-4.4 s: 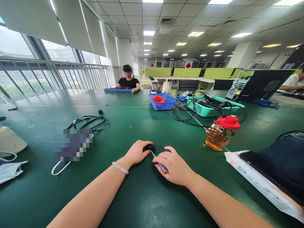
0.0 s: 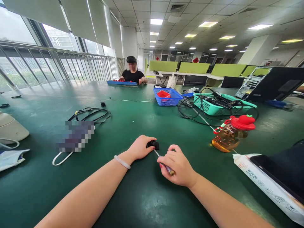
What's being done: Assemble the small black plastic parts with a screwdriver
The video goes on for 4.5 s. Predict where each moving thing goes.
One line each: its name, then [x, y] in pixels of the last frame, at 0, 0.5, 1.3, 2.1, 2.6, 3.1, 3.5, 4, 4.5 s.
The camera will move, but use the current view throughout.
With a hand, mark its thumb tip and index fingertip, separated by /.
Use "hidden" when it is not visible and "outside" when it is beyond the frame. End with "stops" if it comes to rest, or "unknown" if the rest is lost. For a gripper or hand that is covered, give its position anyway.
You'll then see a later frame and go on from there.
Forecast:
clear-handled screwdriver: [164, 163] [162, 160] [161, 159] [158, 163] [155, 164] [154, 164] [155, 164] [157, 160] [160, 158]
right hand: [163, 162]/[159, 163] [160, 161]/[158, 162] [159, 159]/[156, 160] [154, 166]/[156, 166] [155, 166]/[151, 165] [155, 167]/[151, 165] [155, 166]/[151, 165] [157, 162]/[154, 161] [159, 158]/[156, 157]

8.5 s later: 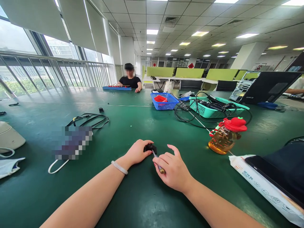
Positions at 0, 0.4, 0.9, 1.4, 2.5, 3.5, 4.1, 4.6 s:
clear-handled screwdriver: [158, 162] [158, 161] [157, 163] [158, 162] [170, 145] [169, 149] [164, 158] [163, 160]
black plastic housing: [150, 148] [150, 148] [150, 148] [150, 149] [151, 148] [152, 151] [151, 151] [152, 154]
left hand: [151, 151]/[153, 143] [150, 152]/[153, 143] [150, 152]/[153, 144] [150, 151]/[153, 144] [151, 152]/[154, 141] [153, 156]/[156, 147] [154, 156]/[155, 147] [156, 160]/[158, 150]
right hand: [157, 163]/[153, 162] [158, 162]/[154, 162] [157, 164]/[153, 164] [157, 163]/[153, 163] [169, 144]/[166, 146] [167, 147]/[164, 151] [162, 157]/[159, 160] [159, 159]/[157, 162]

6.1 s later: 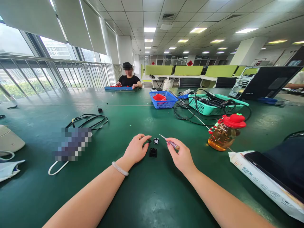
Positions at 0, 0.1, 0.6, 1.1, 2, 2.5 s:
black plastic housing: [153, 153] [153, 153] [152, 151] [148, 147] [150, 151] [152, 148]
small black insert with metal contacts: [156, 141] [156, 141] [156, 141] [156, 142] [155, 149] hidden
left hand: [148, 144]/[151, 137] [147, 145]/[151, 140] [156, 152]/[157, 147] [148, 150]/[152, 145] [155, 154]/[155, 148] [158, 152]/[157, 149]
right hand: [169, 144]/[166, 141] [169, 143]/[166, 140] [167, 144]/[164, 142] [168, 144]/[165, 144] [171, 145]/[167, 148] [172, 144]/[168, 147]

